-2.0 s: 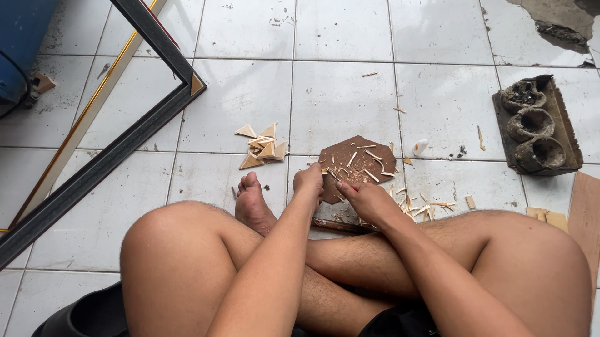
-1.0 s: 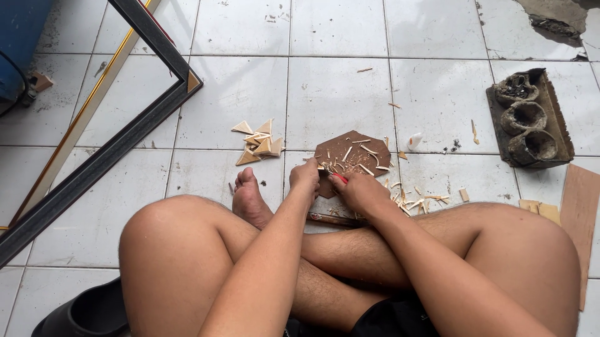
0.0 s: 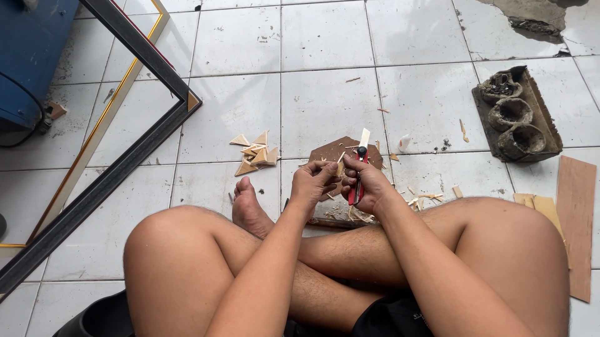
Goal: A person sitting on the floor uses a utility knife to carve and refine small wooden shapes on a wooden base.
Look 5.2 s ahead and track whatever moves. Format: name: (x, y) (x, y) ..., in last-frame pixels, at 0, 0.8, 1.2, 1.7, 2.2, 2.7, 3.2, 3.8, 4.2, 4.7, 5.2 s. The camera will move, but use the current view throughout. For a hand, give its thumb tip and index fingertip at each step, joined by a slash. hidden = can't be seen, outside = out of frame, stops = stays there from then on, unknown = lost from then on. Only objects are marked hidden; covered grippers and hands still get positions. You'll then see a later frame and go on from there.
red utility knife: (359, 168) (396, 164) (400, 162) (416, 165) (423, 158) (387, 117) outside (591, 195) outside (355, 134) (343, 136)
brown octagonal board: (345, 164) (344, 167) (348, 160) (303, 131) (324, 156) (330, 158) (325, 167) stops
small white glue bottle: (404, 143) (404, 143) (404, 143) (404, 143) (404, 143) (480, 126) (545, 111) (527, 136) stops
light plywood strip: (545, 210) (545, 210) (545, 210) (545, 210) (545, 210) (545, 210) (545, 210) (545, 210) (575, 202) (340, 153) (313, 147)
small wooden triangle: (338, 169) (273, 157) (273, 157) hidden hidden hidden hidden hidden hidden hidden hidden
left hand: (335, 165)/(332, 167) (306, 171)/(291, 162) (319, 182)/(311, 164) (287, 161)/(281, 150) (299, 172)/(289, 162) (329, 179)/(322, 159) (339, 188)/(329, 157) (353, 192)/(334, 161) (361, 184)/(346, 156) (300, 137)/(318, 153) (298, 148)/(295, 144)
right hand: (346, 156)/(353, 165) (384, 158)/(386, 157) (383, 165)/(387, 160) (403, 163)/(405, 163) (405, 157)/(411, 154) (391, 136)/(390, 122) (552, 101)/(565, 95) (555, 203)/(584, 199) (569, 204)/(590, 200) (342, 172)/(347, 137) (322, 147)/(334, 128)

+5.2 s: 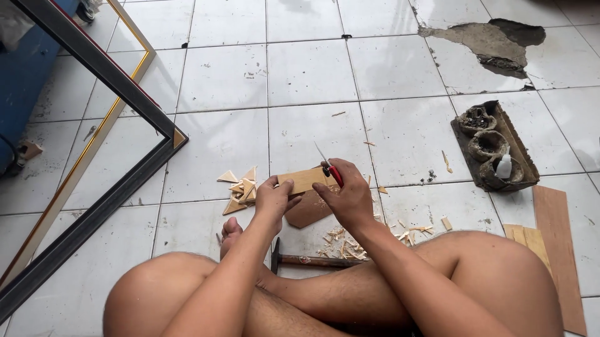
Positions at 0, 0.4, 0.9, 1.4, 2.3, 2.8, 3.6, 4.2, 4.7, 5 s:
light plywood strip: (304, 181) (298, 186) (302, 188) (310, 181) (311, 181) (313, 184) (313, 190) (316, 189) (314, 191) (318, 187)
left hand: (288, 182)/(285, 177) (287, 200)/(272, 193) (292, 206)/(287, 180) (305, 204)/(298, 181) (304, 204)/(298, 178) (306, 206)/(303, 181) (304, 209)/(303, 185) (308, 208)/(305, 183) stops
right hand: (313, 183)/(324, 164) (331, 171)/(329, 192) (321, 193)/(327, 187) (321, 187)/(325, 178) (323, 184)/(330, 178) (325, 186)/(328, 182) (326, 192)/(325, 184) (329, 186)/(333, 182) (323, 188)/(326, 180) (330, 178)/(333, 174)

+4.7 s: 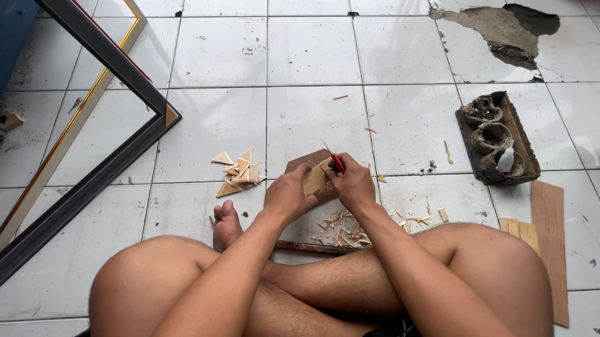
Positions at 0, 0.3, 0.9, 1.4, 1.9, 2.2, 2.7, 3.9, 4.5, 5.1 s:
red utility knife: (337, 162) (347, 157) (342, 159) (373, 149) (339, 159) (335, 159) (340, 168) (310, 173) (310, 179) (324, 200)
light plywood strip: (317, 177) (321, 174) (317, 178) (319, 174) (313, 169) (314, 171) (305, 174) (305, 172) (306, 175) (296, 167)
left hand: (309, 196)/(308, 171) (313, 194)/(312, 168) (309, 195)/(310, 169) (309, 193)/(308, 168) (307, 189)/(302, 164) (308, 192)/(304, 166) (293, 194)/(289, 169) (298, 184)/(295, 182) (297, 187)/(293, 183) (294, 183)/(287, 175)
right hand: (327, 175)/(330, 166) (335, 165)/(339, 161) (322, 170)/(331, 160) (355, 155)/(360, 152) (323, 170)/(330, 161) (329, 171)/(332, 164) (334, 167)/(333, 182) (304, 182)/(318, 188) (306, 189)/(318, 194) (319, 211)/(327, 223)

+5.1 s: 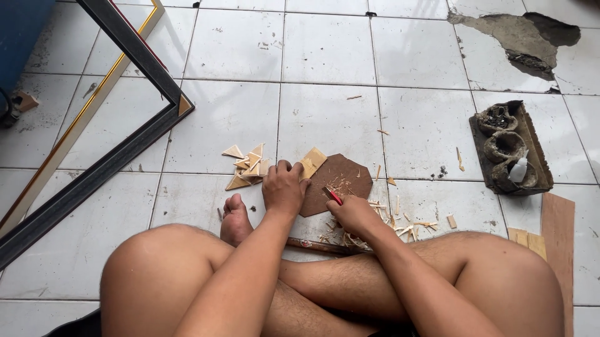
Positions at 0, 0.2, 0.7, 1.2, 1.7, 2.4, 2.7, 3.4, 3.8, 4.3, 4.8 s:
red utility knife: (336, 198) (335, 195) (347, 180) (328, 174) (322, 174) (329, 198) (331, 200) (341, 175) (360, 166) (387, 178) (356, 178)
light plywood strip: (309, 164) (309, 164) (322, 171) (319, 171) (319, 172) (319, 181) (320, 179) (323, 181) (328, 174) (321, 179) (311, 178)
small square plywood piece: hidden hidden hidden hidden hidden hidden hidden hidden hidden (370, 163) (335, 170)
left hand: (306, 180)/(300, 172) (307, 180)/(299, 172) (306, 174)/(308, 173) (309, 190)/(305, 177) (309, 187)/(304, 181) (308, 191)/(303, 185) (309, 188)/(305, 182) (311, 188)/(308, 185) (317, 180)/(320, 178) (316, 173)/(318, 173) (318, 179)/(312, 170)
right hand: (330, 208)/(338, 221) (335, 204)/(338, 218) (340, 186)/(342, 190) (322, 181)/(332, 187) (319, 182)/(330, 189) (325, 208)/(333, 213) (327, 212)/(336, 222) (327, 187)/(331, 179) (337, 177)/(343, 174) (379, 160)/(383, 163) (342, 167)/(346, 164)

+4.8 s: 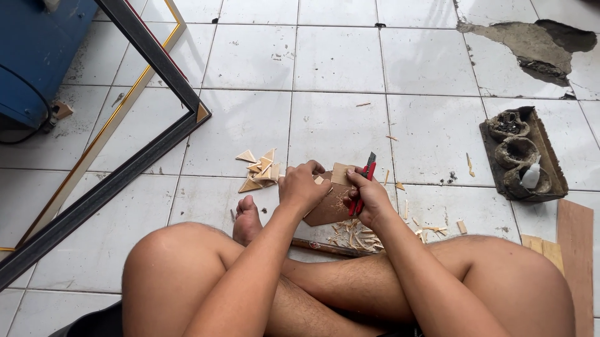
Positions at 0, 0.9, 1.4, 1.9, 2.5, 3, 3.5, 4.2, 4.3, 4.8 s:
red utility knife: (364, 183) (345, 189) (338, 195) (337, 194) (349, 191) (377, 191) (358, 184) (352, 176) (348, 180) (331, 180)
light plywood strip: (320, 182) (325, 186) (325, 186) (325, 187) (322, 182) (338, 176) (352, 189) (374, 179) stops
small square plywood piece: (343, 174) hidden hidden hidden hidden hidden (314, 180) (326, 184) (329, 181) (326, 177)
left hand: (326, 183)/(320, 174) (321, 179)/(319, 176) (321, 181)/(319, 179) (321, 182)/(319, 180) (321, 190)/(306, 177) (337, 193)/(321, 177) (316, 188)/(306, 172) (314, 195)/(318, 179) (315, 194)/(319, 185) (318, 186)/(317, 188)
right hand: (350, 171)/(354, 169) (336, 194)/(340, 212) (330, 203)/(342, 215) (329, 200)/(339, 212) (340, 187)/(340, 205) (387, 174)/(369, 184) (355, 174)/(348, 189) (349, 173)/(343, 195) (343, 179)/(341, 198) (325, 185)/(335, 193)

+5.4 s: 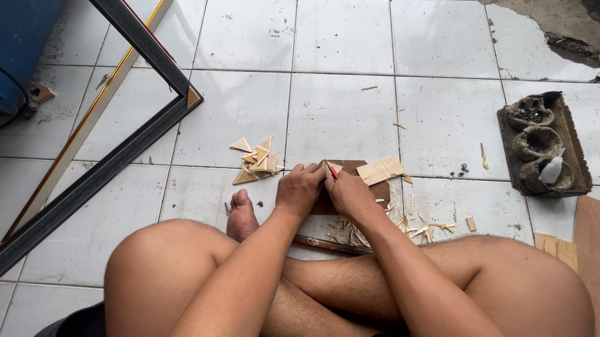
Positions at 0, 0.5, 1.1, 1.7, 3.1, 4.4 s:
red utility knife: (333, 172) (345, 202) (360, 173) (340, 171) (349, 201) (335, 167)
left hand: (318, 178)/(318, 180) (321, 182)/(318, 184) (322, 162)/(323, 159) (324, 176)/(322, 178) stops
right hand: (329, 179)/(339, 186) (339, 214)/(350, 221) (353, 178)/(350, 195) (333, 176)/(342, 185) (344, 209)/(351, 221) (328, 173)/(338, 182)

